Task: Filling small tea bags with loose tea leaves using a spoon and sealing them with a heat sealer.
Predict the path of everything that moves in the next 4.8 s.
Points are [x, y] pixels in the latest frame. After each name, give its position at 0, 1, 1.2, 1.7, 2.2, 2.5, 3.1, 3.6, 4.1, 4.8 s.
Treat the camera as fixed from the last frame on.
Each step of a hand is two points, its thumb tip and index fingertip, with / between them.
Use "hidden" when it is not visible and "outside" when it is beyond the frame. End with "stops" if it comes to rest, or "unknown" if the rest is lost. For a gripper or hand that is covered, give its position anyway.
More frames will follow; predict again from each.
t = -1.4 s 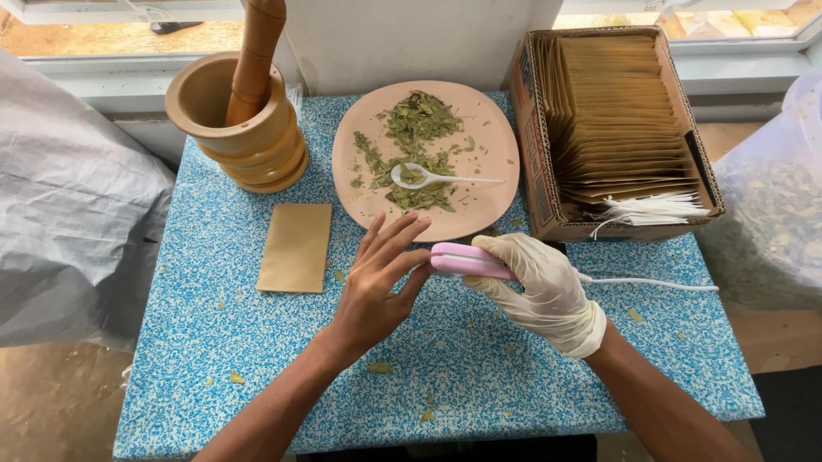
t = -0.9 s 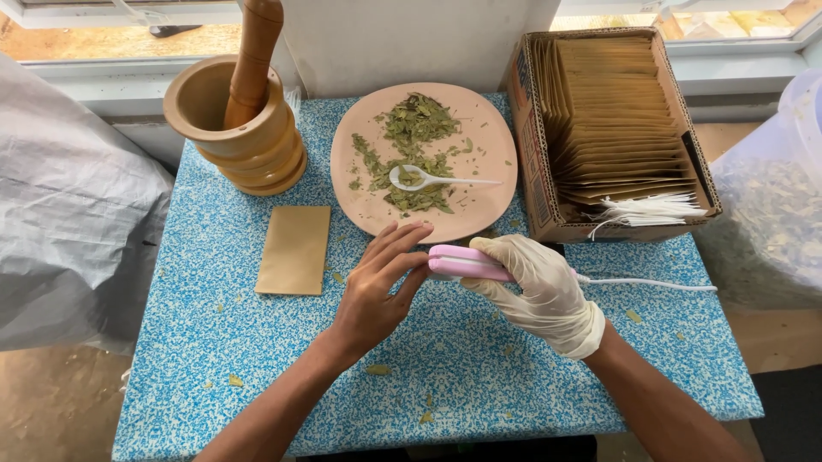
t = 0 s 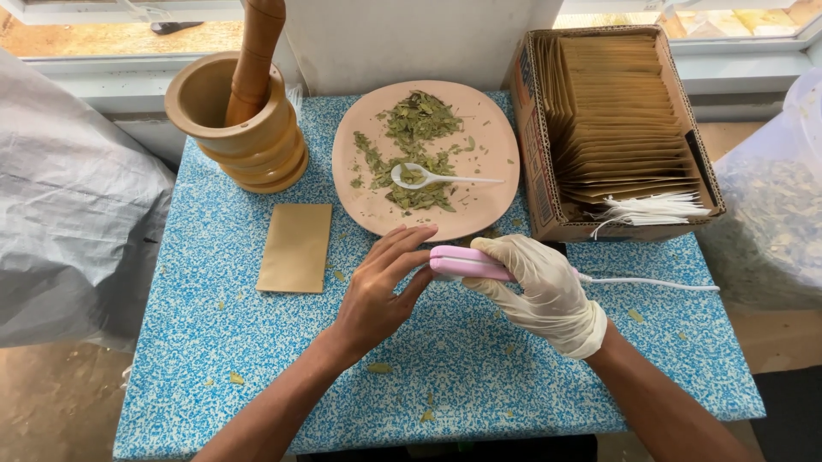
pink heat sealer: [496, 266] [495, 266] [495, 266] [495, 265] [496, 267] [498, 267] [502, 260] [647, 281] [653, 301] [657, 303]
small white tea bag: hidden hidden hidden hidden hidden hidden [457, 253] [445, 253] [448, 254] [436, 240]
left hand: [440, 268]/[444, 256] [439, 267]/[444, 255] [438, 269]/[445, 257] [436, 269]/[440, 260] [437, 265]/[438, 244] [438, 268]/[442, 260] [437, 263]/[440, 261] [430, 264]/[433, 248] [432, 266]/[433, 251] [419, 245]/[420, 241]
right hand: [464, 274]/[473, 245] [464, 276]/[473, 244] [463, 276]/[472, 244] [463, 276]/[472, 244] [461, 274]/[472, 244] [465, 275]/[477, 243] [469, 279]/[483, 231] [614, 296]/[633, 229] [616, 315]/[634, 255] [441, 253]/[442, 230]

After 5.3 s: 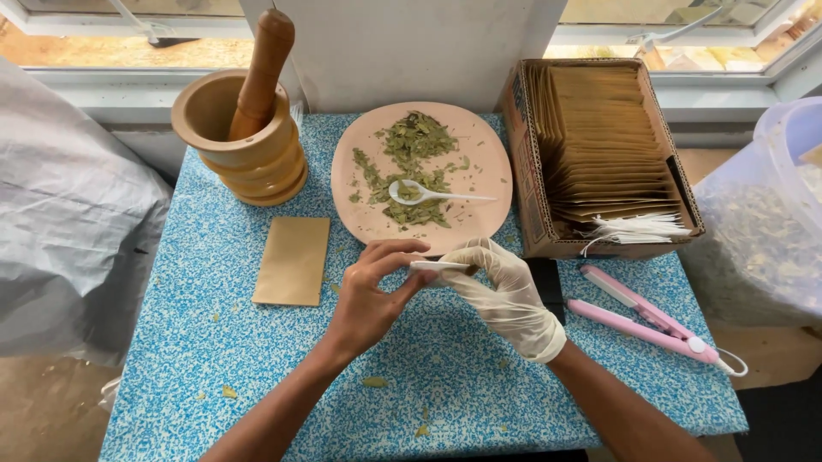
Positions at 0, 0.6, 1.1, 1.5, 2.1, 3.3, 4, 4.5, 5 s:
small white tea bag: [438, 267] [434, 277] [423, 274] [333, 232] [269, 222] [266, 222] [265, 221] [278, 220] [384, 264]
brown paper pouch: [292, 261] [292, 261] [292, 261] [292, 261] [292, 261] [292, 261] [298, 257] [332, 238] [420, 307]
left hand: [431, 275]/[430, 261] [423, 277]/[434, 278] [427, 288]/[436, 285] [347, 229]/[344, 232] [275, 214]/[276, 214] [271, 212]/[275, 215] [271, 211]/[274, 213] [265, 211]/[268, 212] [399, 287]/[388, 267]
right hand: [433, 273]/[438, 268] [433, 273]/[436, 266] [430, 277]/[432, 259] [388, 275]/[392, 246] [297, 274]/[317, 218] [287, 226]/[317, 206] [299, 204]/[316, 217] [344, 187]/[359, 201] [431, 263]/[436, 268]

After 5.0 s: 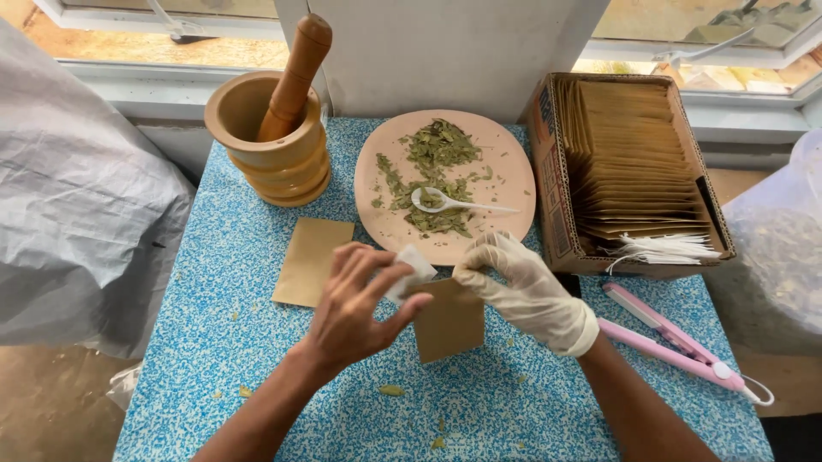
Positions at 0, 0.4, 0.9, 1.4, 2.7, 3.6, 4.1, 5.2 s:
small white tea bag: [410, 271] [411, 273] [405, 278] [421, 282] [421, 290] [421, 295] [359, 253] [382, 287]
brown paper pouch: [448, 317] [448, 296] [450, 303] [457, 321] [457, 317] [454, 329] [458, 248] [405, 254]
left hand: [425, 295]/[414, 274] [423, 287]/[422, 287] [420, 285]/[415, 284] [431, 299]/[435, 294] [434, 303]/[433, 301] [437, 308]/[435, 308] [380, 250]/[373, 260] [409, 274]/[405, 284]
right hand: [457, 272]/[461, 277] [458, 290]/[454, 279] [458, 288]/[460, 277] [451, 295]/[449, 285] [452, 279]/[441, 279] [459, 295]/[460, 302] [489, 241]/[478, 239] [426, 273]/[426, 269]

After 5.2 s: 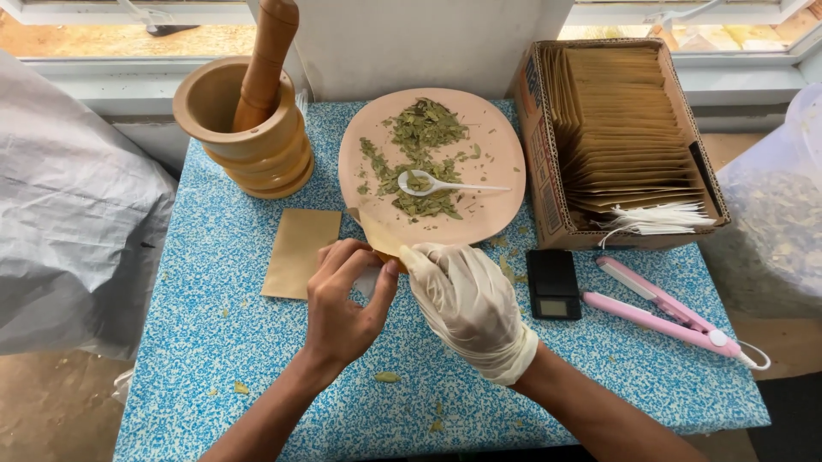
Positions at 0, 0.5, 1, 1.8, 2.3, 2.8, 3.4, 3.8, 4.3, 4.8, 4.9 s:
small white tea bag: [369, 276] [375, 274] [341, 227] [364, 242] stops
brown paper pouch: [383, 241] [378, 234] [428, 236] [435, 247] [431, 245] [432, 247] [432, 251] stops
left hand: [395, 261]/[393, 272] [399, 266]/[398, 271] [363, 229]/[357, 224] [385, 246]/[380, 248] [383, 245]/[380, 248] [382, 243]/[379, 247] [382, 244]/[381, 246] [383, 245]/[382, 245] [390, 248]/[385, 250] stops
right hand: [411, 259]/[411, 255] [417, 260]/[416, 244] [480, 243]/[476, 231] [467, 244]/[478, 235] [471, 241]/[477, 229] [471, 254]/[479, 232] [470, 248]/[478, 236] stops

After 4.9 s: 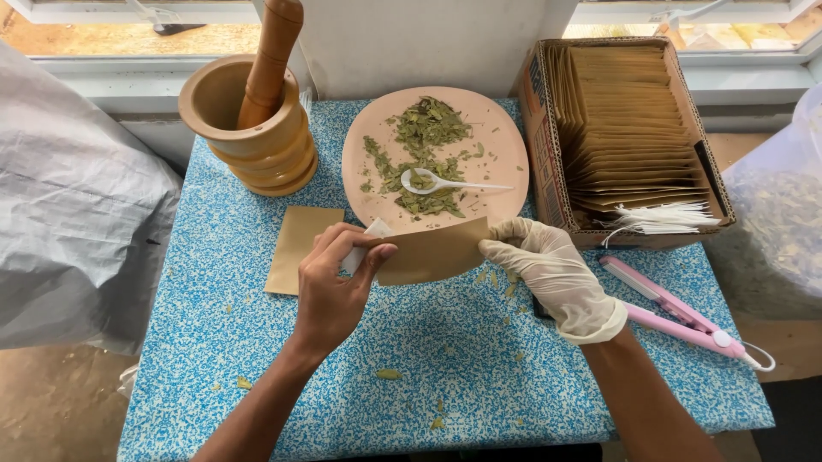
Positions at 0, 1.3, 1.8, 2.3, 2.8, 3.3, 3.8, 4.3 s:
small white tea bag: [363, 243] [365, 263] [367, 261] [367, 258] [363, 259] [357, 257] [358, 256] [361, 252]
left hand: [391, 245]/[386, 245] [402, 253]/[389, 264] [401, 253]/[388, 263] [398, 251]/[389, 258] [396, 250]/[389, 257] [387, 247]/[386, 251] stops
right hand: [473, 248]/[478, 240] [467, 249]/[480, 238] [453, 257]/[470, 243] [459, 257]/[473, 246] [463, 258]/[471, 243] [462, 260]/[463, 245] [463, 269]/[460, 251] [472, 276]/[466, 256]

